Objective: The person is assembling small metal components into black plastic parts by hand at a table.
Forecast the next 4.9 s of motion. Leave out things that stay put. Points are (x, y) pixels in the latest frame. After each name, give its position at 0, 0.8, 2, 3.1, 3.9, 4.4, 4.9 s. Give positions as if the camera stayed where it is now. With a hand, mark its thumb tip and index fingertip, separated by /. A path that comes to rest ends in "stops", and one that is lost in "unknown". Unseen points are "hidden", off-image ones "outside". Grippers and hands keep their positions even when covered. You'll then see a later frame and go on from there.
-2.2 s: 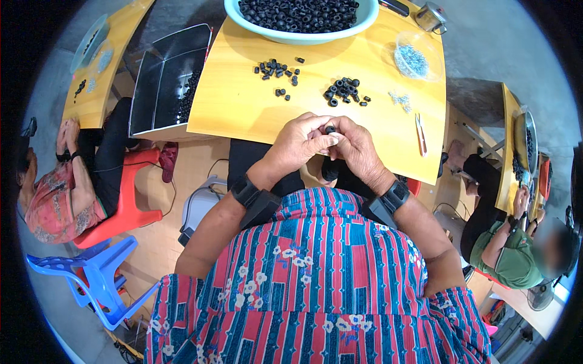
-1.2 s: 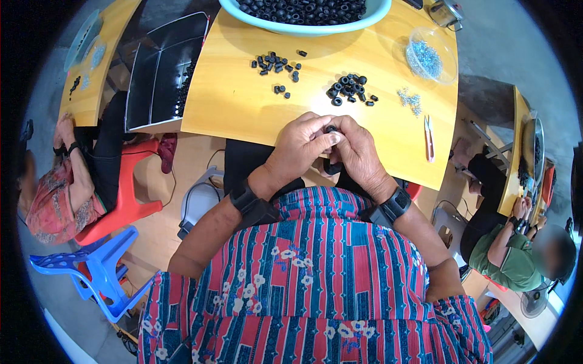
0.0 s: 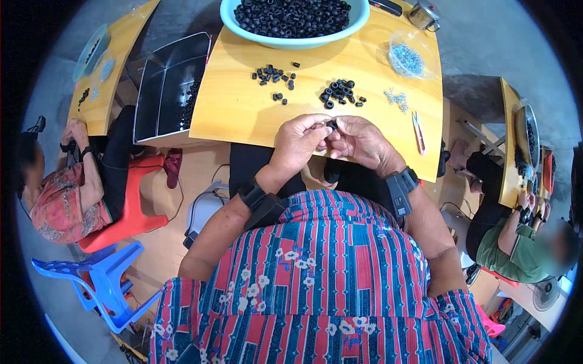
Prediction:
left hand: (326, 130)/(332, 120) (331, 133)/(334, 125) (326, 133)/(327, 124) (326, 138)/(323, 133) stops
right hand: (339, 118)/(332, 129) (330, 133)/(324, 136) (335, 123)/(336, 137) (334, 132)/(333, 133) (340, 132)/(336, 132) stops

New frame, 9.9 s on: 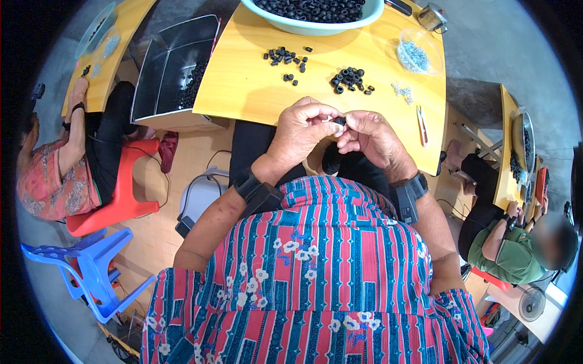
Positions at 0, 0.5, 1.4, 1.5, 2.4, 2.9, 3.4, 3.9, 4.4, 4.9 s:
right hand: (348, 117)/(339, 123) (345, 123)/(339, 116) (340, 128)/(342, 112) (340, 127)/(342, 112) (352, 114)/(344, 129) stops

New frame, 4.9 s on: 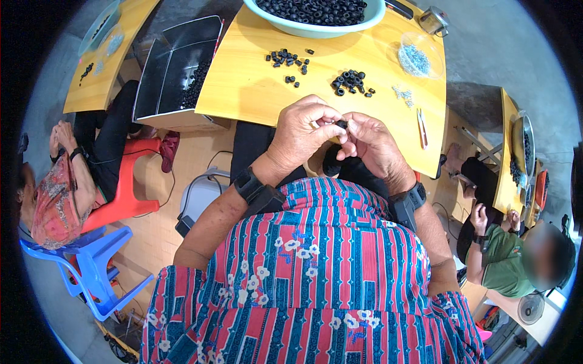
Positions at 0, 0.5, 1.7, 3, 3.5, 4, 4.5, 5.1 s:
black plastic cap assembly: (341, 125) (337, 123) (337, 126) (341, 124) (343, 125) (342, 125) (342, 122) (454, 151)
left hand: (337, 129)/(338, 121) (334, 127)/(334, 119) (334, 129)/(334, 122) (345, 137)/(350, 114) (349, 137)/(350, 114) (348, 137)/(349, 116) (348, 131)/(347, 113) (322, 128)/(334, 115)
right hand: (351, 121)/(338, 129) (342, 122)/(335, 128) (344, 121)/(338, 132) (343, 134)/(339, 117) (346, 134)/(341, 121) (346, 133)/(341, 125) (345, 128)/(340, 121) (450, 158)/(453, 148)

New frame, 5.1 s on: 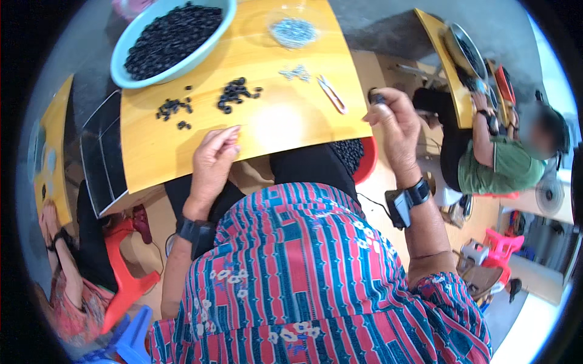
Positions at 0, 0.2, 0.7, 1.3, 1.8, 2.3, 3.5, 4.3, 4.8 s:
black plastic cap assembly: (376, 98) (405, 126) hidden hidden hidden hidden hidden hidden hidden
black plastic cap: hidden hidden hidden (252, 89) (251, 92) (242, 137) (247, 136) (244, 131) (244, 137)
left hand: (234, 148)/(238, 129) (234, 144)/(239, 125) (237, 150)/(240, 136) (242, 147)/(243, 144) (242, 145)/(243, 141) (238, 139)/(244, 132) (245, 142)/(250, 133) (245, 136)/(246, 129) (246, 143)/(245, 136)
right hand: (375, 108)/(374, 97) (402, 129)/(402, 124) (383, 114)/(382, 107) (258, 93)/(254, 84) (258, 98)/(252, 87) (251, 139)/(237, 129) (253, 143)/(250, 130) (277, 122)/(276, 117) (308, 94)/(305, 90)

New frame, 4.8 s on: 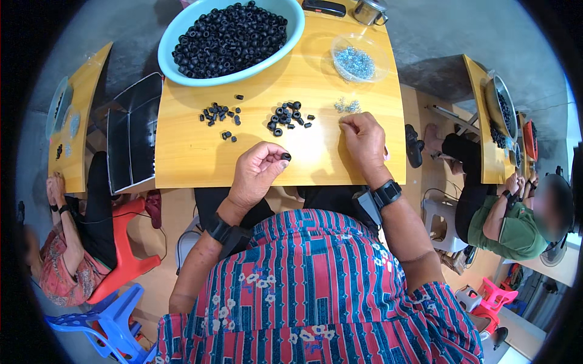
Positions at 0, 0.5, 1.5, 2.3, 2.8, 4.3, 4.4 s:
small metal spring: hidden (341, 118) (335, 122) (334, 128) stops

